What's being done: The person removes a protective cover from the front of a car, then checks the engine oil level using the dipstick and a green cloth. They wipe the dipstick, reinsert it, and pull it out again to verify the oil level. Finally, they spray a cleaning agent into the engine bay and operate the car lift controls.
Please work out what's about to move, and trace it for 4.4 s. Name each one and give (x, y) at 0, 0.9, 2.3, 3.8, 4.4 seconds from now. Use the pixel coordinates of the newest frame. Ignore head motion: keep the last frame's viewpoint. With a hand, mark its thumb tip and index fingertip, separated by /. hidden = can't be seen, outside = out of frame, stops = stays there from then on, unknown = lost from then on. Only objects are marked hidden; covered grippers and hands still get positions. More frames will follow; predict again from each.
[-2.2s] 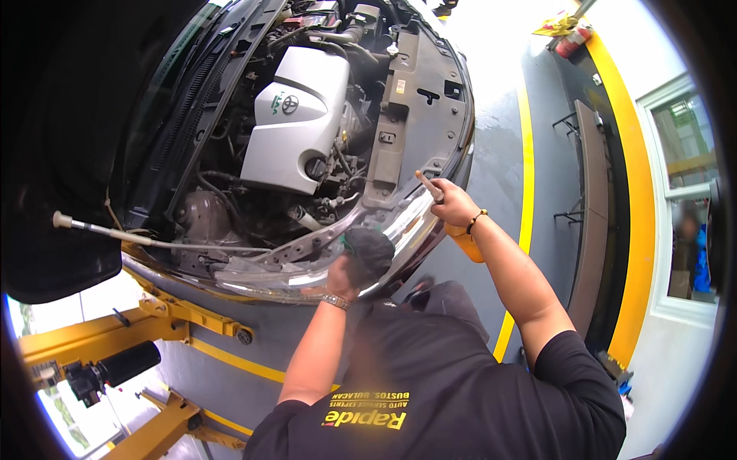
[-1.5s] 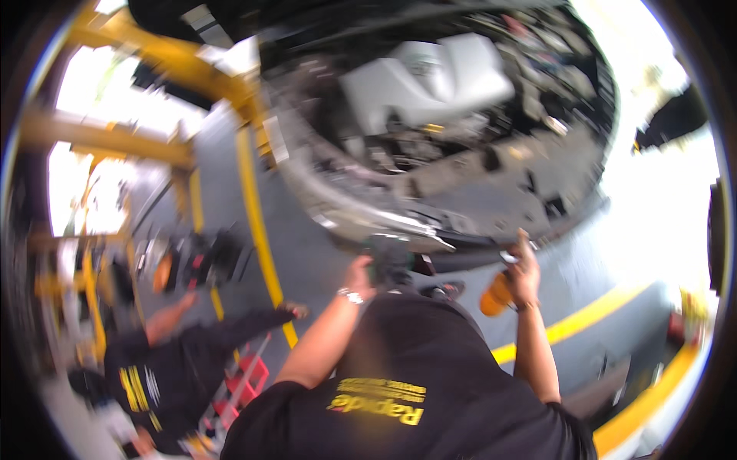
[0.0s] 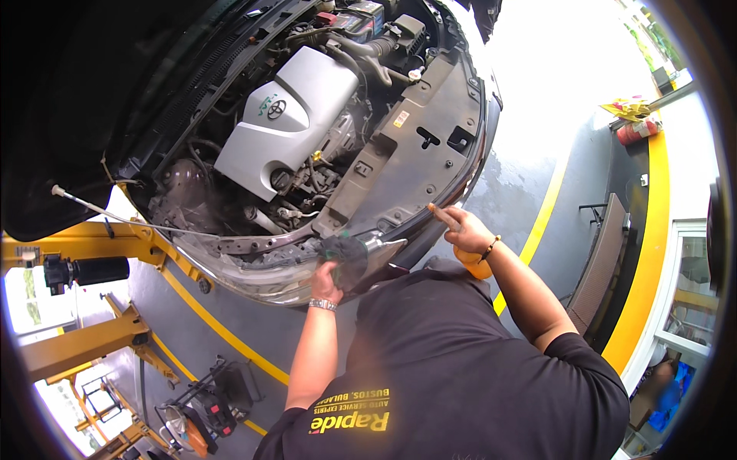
orange spray bottle: (470, 255) (489, 164) (493, 170) (506, 172) (497, 173)
green cloth: (343, 258) (453, 190) hidden hidden hidden
left hand: (334, 263)/(337, 251) (471, 202)/(449, 177) (484, 192)/(467, 157) (512, 180)/(492, 154) (497, 182)/(477, 161)
right hand: (448, 234)/(448, 226) (468, 164)/(450, 152) (466, 157)/(440, 116) (460, 151)/(431, 132) (453, 159)/(420, 143)

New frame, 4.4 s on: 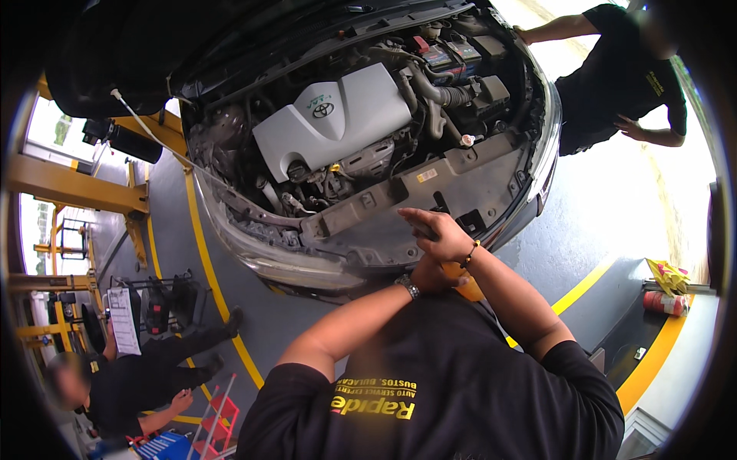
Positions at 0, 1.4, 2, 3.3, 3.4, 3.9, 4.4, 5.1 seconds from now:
orange spray bottle: (459, 276) (446, 259) (442, 254) (507, 293) (510, 296) (508, 265) (502, 237) (533, 189)
green cloth: hidden hidden hidden hidden hidden hidden (474, 229) (384, 295)
left hand: (465, 282)/(462, 253) (458, 265)/(446, 240) (453, 256)/(437, 231) (506, 301)/(513, 277) (508, 302)/(517, 277) (512, 274)/(523, 250) (485, 246)/(480, 221) (364, 283)/(371, 278)
right hand: (427, 241)/(406, 210) (419, 235)/(413, 230) (401, 235)/(399, 228) (489, 250)/(493, 248) (498, 247)/(502, 245) (517, 215)/(515, 204) (495, 193)/(489, 168) (523, 143)/(525, 142)

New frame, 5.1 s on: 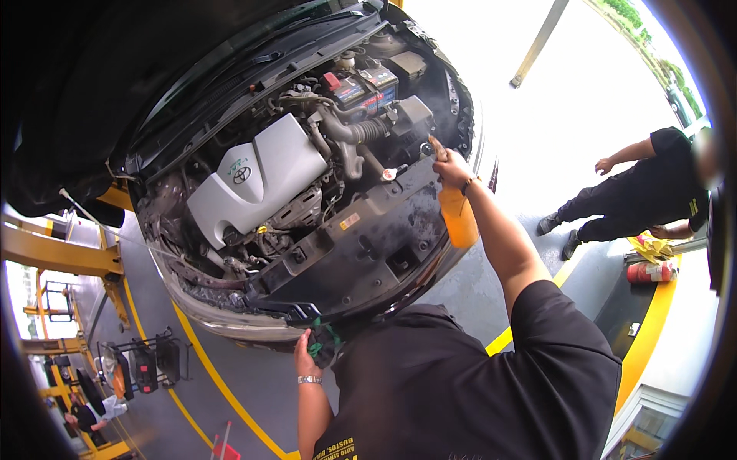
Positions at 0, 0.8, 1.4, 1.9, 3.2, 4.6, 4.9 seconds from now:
orange spray bottle: (456, 210) (451, 116) (395, 149) (398, 200) (295, 331) (210, 242) (205, 247)
green cloth: (324, 344) (343, 405) (354, 399) hidden (293, 410) hidden hidden
left hand: (302, 336)/(309, 330) (329, 393)/(330, 395) (346, 387)/(345, 391) (355, 392)/(354, 396) (283, 397)/(287, 399) (300, 399)/(302, 395) (286, 398)/(288, 395)
right hand: (435, 166)/(439, 162) (424, 77)/(426, 81) (359, 112)/(362, 115) (364, 164)/(365, 158) (259, 321)/(261, 308) (177, 220)/(182, 213) (169, 225)/(174, 217)

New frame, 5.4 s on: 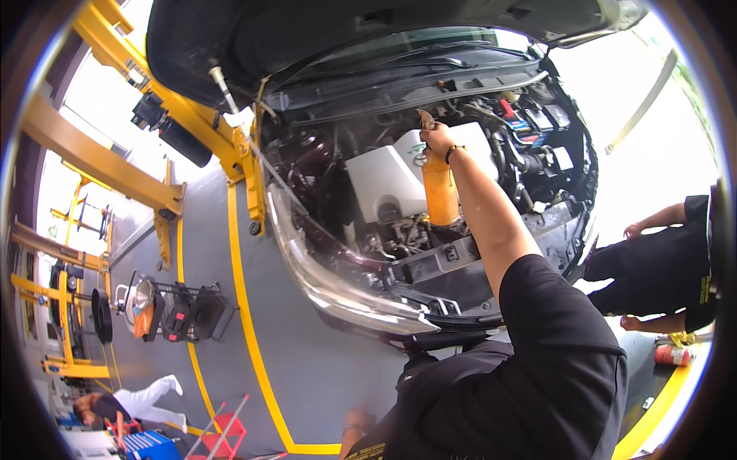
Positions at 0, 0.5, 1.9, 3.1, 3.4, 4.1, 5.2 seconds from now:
orange spray bottle: (440, 185) (517, 164) (574, 162) (588, 244) (576, 225) (575, 267) (570, 287)
left hand: (369, 412)/(367, 408) (419, 397)/(411, 399) (453, 364)/(443, 370) (452, 373)/(447, 372) (449, 369)/(444, 367) (447, 377)/(446, 377) (459, 380)/(456, 379)
right hand: (420, 135)/(422, 133) (504, 117)/(504, 118) (559, 129)/(553, 113) (578, 215)/(576, 207) (561, 184)/(560, 183) (559, 232)/(554, 226) (543, 271)/(539, 261)

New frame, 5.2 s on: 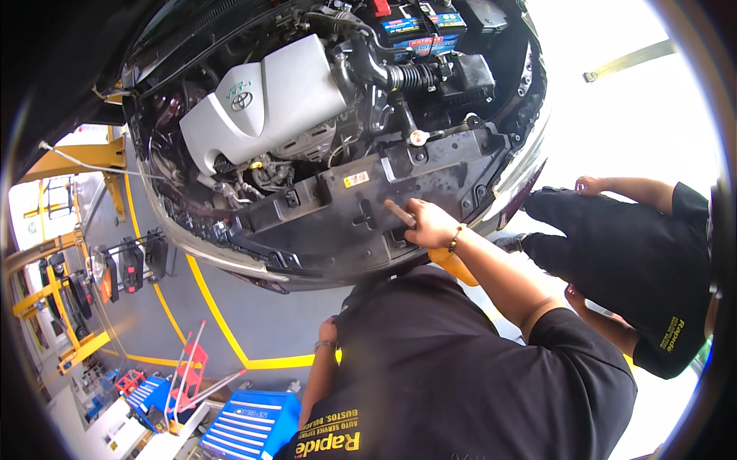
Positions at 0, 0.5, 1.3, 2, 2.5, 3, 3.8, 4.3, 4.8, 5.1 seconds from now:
orange spray bottle: (450, 260) (409, 257) (327, 291) (471, 306) (516, 236) (549, 135) (500, 81) (410, 77) (404, 82) (328, 253)
left hand: (338, 320)/(339, 317) (341, 327)/(339, 325) (327, 343)/(329, 335) (308, 297)/(311, 289) (313, 298)/(315, 291) (377, 308)/(377, 307) (403, 311)/(403, 310) (410, 322)/(408, 319) (402, 346)/(403, 345) (378, 355)/(377, 349)
right hand: (410, 231)/(411, 214) (374, 220)/(381, 205) (290, 268)/(292, 251) (474, 256)/(481, 244) (516, 178)/(520, 166) (527, 83)/(529, 82) (444, 37)/(441, 32) (361, 32)/(361, 30) (331, 70)/(310, 64) (299, 218)/(274, 198)

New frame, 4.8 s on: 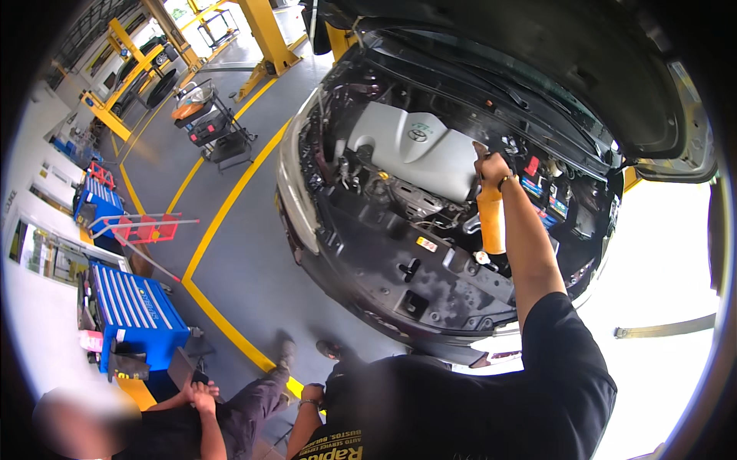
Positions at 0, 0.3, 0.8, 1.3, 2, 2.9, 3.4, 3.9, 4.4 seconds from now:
orange spray bottle: (492, 214) (376, 258) (210, 310) (135, 294) (88, 340) (79, 341) stops
green cloth: hidden hidden (228, 315) hidden hidden (109, 275) (192, 244) (224, 215) (170, 162)
left hand: (319, 394)/(319, 395) (294, 384)/(296, 380) (255, 329)/(230, 310) (157, 292)/(149, 298) (93, 339)/(96, 356) (110, 280)/(106, 278) (170, 256)/(179, 250) (219, 217)/(224, 207) (179, 163)/(186, 159)
right hand: (460, 174)/(452, 160) (373, 227)/(372, 203) (217, 305)/(204, 282) (153, 277)/(138, 264) (245, 266)/(253, 258) (149, 260)/(157, 264) (206, 232)/(199, 223) (224, 206)/(212, 208) (156, 161)/(160, 156)

